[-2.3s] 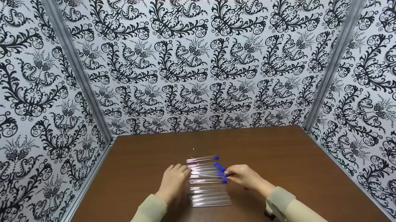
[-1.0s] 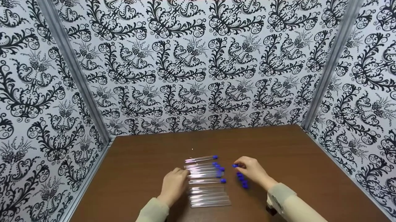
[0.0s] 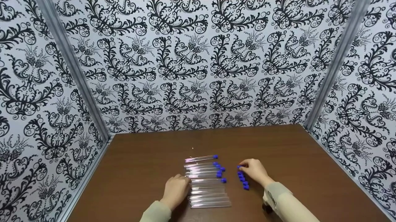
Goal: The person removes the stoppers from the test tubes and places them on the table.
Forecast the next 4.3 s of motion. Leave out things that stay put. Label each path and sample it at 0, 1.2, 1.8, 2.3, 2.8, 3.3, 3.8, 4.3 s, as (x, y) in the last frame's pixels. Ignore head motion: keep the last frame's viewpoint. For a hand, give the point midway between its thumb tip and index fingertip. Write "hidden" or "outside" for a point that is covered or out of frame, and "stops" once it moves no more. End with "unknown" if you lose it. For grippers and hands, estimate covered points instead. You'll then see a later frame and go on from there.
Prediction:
blue stopper: (224, 180) (224, 180) (224, 180) (224, 180) (223, 181) (224, 180) (224, 176) (224, 172)
left hand: (191, 186) (192, 187) (191, 189) (189, 185) (191, 188) (192, 185) (191, 181) (190, 178)
right hand: (240, 169) (239, 169) (238, 169) (228, 180) (225, 183) (224, 182) (226, 177) (225, 174)

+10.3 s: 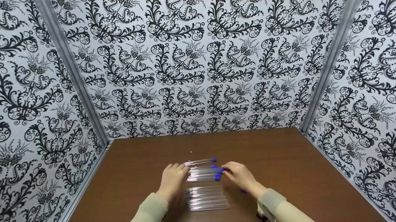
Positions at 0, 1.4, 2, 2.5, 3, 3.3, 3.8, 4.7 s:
clear test tube: (204, 171) (202, 173) (202, 177) (204, 181) stops
blue stopper: (223, 169) (231, 168) (234, 166) (235, 165) (235, 167) (236, 168) (235, 169) hidden
left hand: (189, 173) (191, 179) (190, 183) (193, 184) (190, 185) (190, 186) (191, 186) (187, 184)
right hand: (223, 172) (232, 170) (234, 168) (236, 167) (236, 169) (236, 169) (235, 169) (224, 176)

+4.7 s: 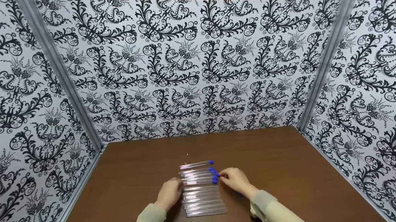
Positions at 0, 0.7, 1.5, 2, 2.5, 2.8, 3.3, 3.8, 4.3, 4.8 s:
clear test tube: (199, 183) (198, 183) (198, 178) (199, 175) stops
blue stopper: (214, 182) (214, 181) (217, 175) (218, 172) stops
left hand: (184, 188) (183, 188) (184, 182) (184, 179) stops

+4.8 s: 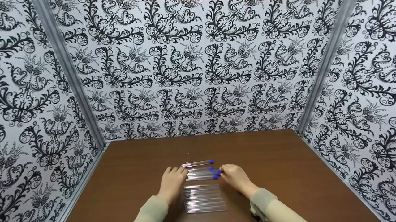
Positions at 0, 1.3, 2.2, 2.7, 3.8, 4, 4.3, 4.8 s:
blue stopper: (220, 171) (220, 172) (220, 172) (220, 173) (220, 170) (224, 167) (226, 166) (230, 164)
right hand: (223, 174) (221, 175) (222, 174) (222, 175) (221, 171) (223, 170) (226, 167) (230, 167)

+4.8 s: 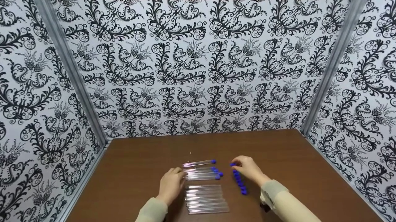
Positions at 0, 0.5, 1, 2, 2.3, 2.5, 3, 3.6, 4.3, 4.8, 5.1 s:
clear test tube: (200, 176) (201, 178) (203, 181) stops
right hand: (233, 167) (233, 167) (234, 167) (225, 173) (221, 179) (220, 179) (219, 180) (219, 175) (221, 175) stops

